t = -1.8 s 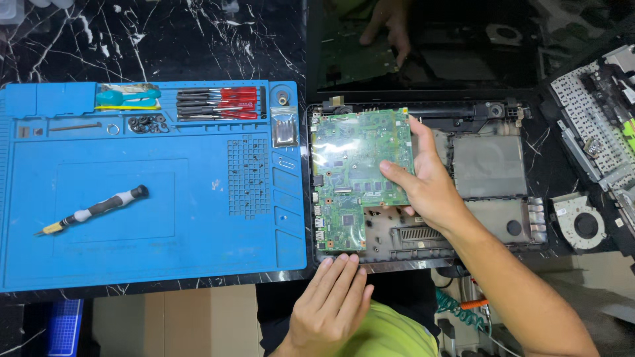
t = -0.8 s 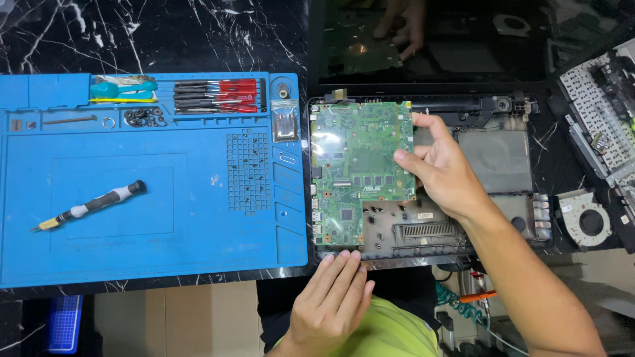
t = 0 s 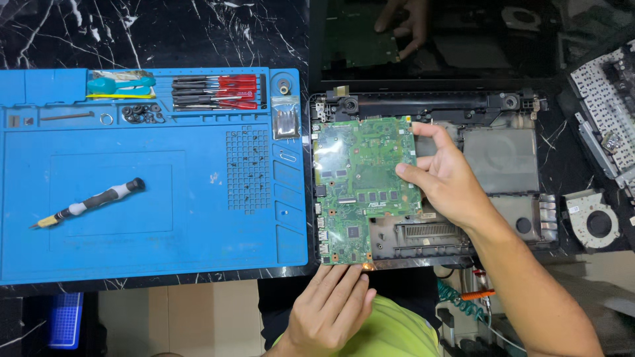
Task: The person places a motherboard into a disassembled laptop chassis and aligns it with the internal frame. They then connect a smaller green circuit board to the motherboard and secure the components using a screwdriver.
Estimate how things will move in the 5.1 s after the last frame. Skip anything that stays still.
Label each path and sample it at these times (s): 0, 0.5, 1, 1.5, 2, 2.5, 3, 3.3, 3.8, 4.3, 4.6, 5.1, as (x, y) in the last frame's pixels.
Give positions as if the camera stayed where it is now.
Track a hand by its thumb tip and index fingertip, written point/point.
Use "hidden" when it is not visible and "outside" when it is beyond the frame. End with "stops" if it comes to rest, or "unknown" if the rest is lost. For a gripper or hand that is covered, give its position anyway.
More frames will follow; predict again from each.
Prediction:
left hand: (376, 292)/(367, 281) (373, 293)/(368, 282) (307, 193)/(303, 173) (320, 165)/(308, 144) (318, 167)/(311, 146) (319, 168)/(312, 148) (324, 169)/(312, 140) (325, 169)/(313, 141) (330, 181)/(308, 136) (327, 189)/(306, 138) stops
right hand: (398, 167)/(408, 134) (406, 167)/(415, 132) (402, 167)/(410, 135) (405, 166)/(409, 134) (399, 164)/(408, 128) (415, 154)/(412, 114) (412, 158)/(404, 118) (405, 160)/(402, 118) (400, 164)/(406, 114) (399, 160)/(411, 116) (399, 162)/(410, 115) (402, 166)/(411, 112)

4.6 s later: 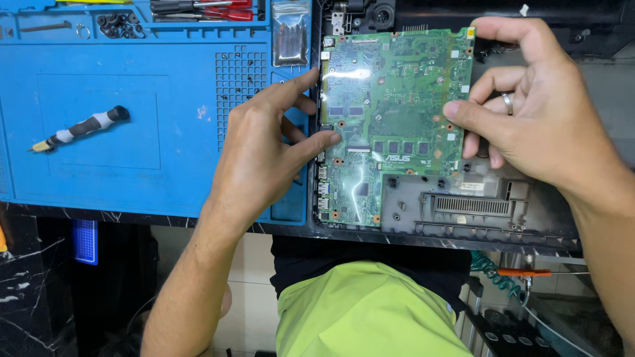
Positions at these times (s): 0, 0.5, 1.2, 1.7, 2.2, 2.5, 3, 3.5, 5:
left hand: (334, 138)/(314, 66) (333, 136)/(315, 67) (329, 117)/(316, 63) (349, 100)/(335, 50) (407, 153)/(412, 66) (405, 156)/(411, 67) (398, 148)/(376, 83) (410, 160)/(392, 78) (352, 189)/(381, 116)
right hand: (445, 108)/(476, 35) (447, 114)/(478, 28) (450, 101)/(460, 37) (455, 99)/(462, 35) (449, 104)/(465, 31) (447, 109)/(463, 55) (444, 113)/(461, 57) (447, 109)/(464, 62) (443, 134)/(461, 83)

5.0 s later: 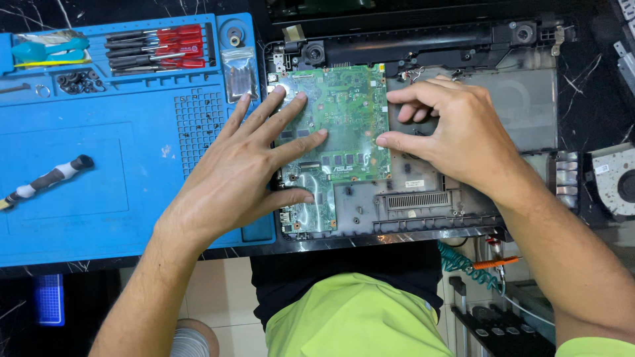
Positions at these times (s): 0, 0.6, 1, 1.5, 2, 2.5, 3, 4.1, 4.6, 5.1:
left hand: (311, 201)/(325, 134) (324, 193)/(332, 125) (357, 130)/(365, 91) (387, 121)/(369, 107) (391, 126)/(373, 106) (401, 99)/(379, 107) (391, 95)/(360, 124) (391, 119)/(377, 105) (395, 125)/(388, 93) (390, 126)/(387, 90)
right hand: (382, 144)/(387, 101) (384, 135)/(391, 101) (400, 124)/(396, 120) (476, 94)/(475, 91) (500, 131)/(498, 132) (503, 145)/(503, 143) (521, 150)/(524, 144) (487, 147)/(499, 132) stops

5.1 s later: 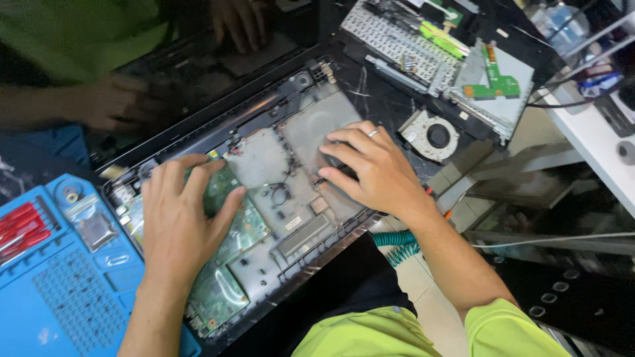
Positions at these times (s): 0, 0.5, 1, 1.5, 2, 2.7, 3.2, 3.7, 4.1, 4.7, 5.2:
small green L-shaped circuit board: (494, 84) (494, 84) (494, 84) (494, 84) (491, 84) (514, 67) (308, 201) (288, 203) (286, 198) (289, 189) (301, 189)
left hand: (242, 192)/(221, 169) (241, 191)/(220, 166) (243, 191)/(222, 166) (241, 192)/(221, 166) (240, 190)/(219, 166) (240, 191)/(220, 168) (221, 189)/(219, 195) (276, 224)/(253, 207) (268, 215)/(254, 204) (269, 214)/(254, 203) (287, 242)/(258, 196)
right hand: (322, 169)/(323, 153) (332, 171)/(332, 151) (423, 163)/(449, 113) (415, 154)/(433, 116) (482, 74)/(501, 75) (502, 59)/(519, 54) (302, 203)/(295, 196) (283, 199)/(280, 197) (282, 210)/(270, 186) (309, 169)/(294, 144) (308, 170)/(296, 148)

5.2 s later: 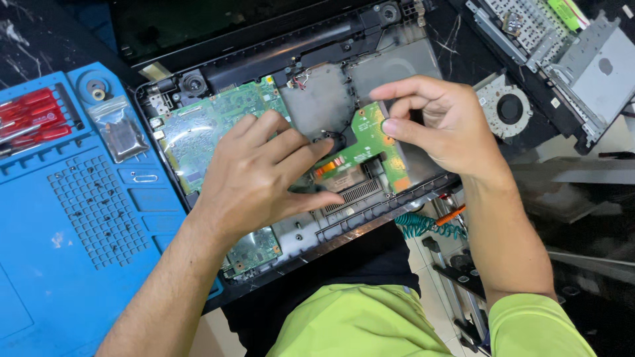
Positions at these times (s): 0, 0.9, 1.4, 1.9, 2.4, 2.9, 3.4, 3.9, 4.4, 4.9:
left hand: (348, 201)/(328, 141) (346, 175)/(325, 157) (342, 165)/(316, 163) (351, 173)/(323, 164) (298, 152)/(314, 146) (309, 155)/(310, 152) (309, 155)/(308, 150) stops
right hand: (383, 124)/(374, 94) (395, 133)/(398, 101) (376, 167)/(395, 102) (384, 155)/(388, 131) (392, 153)/(390, 133) (387, 155)/(381, 138) (381, 157)/(374, 137) (378, 156)/(376, 139) (382, 152)/(382, 136) (387, 154)/(382, 140)

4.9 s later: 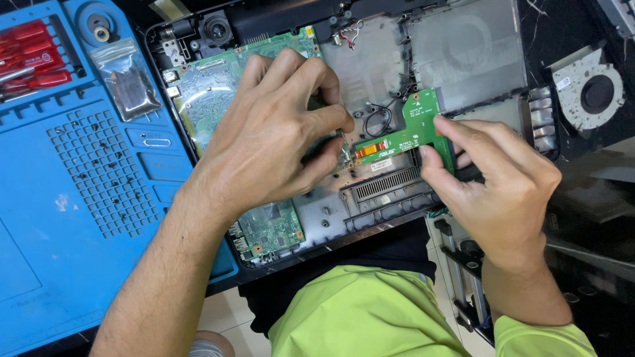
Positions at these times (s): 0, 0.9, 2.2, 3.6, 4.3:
right hand: (437, 137)/(437, 120) (433, 133)/(435, 125) (425, 135)/(429, 131) (427, 140)/(425, 131) (460, 127)/(457, 119)

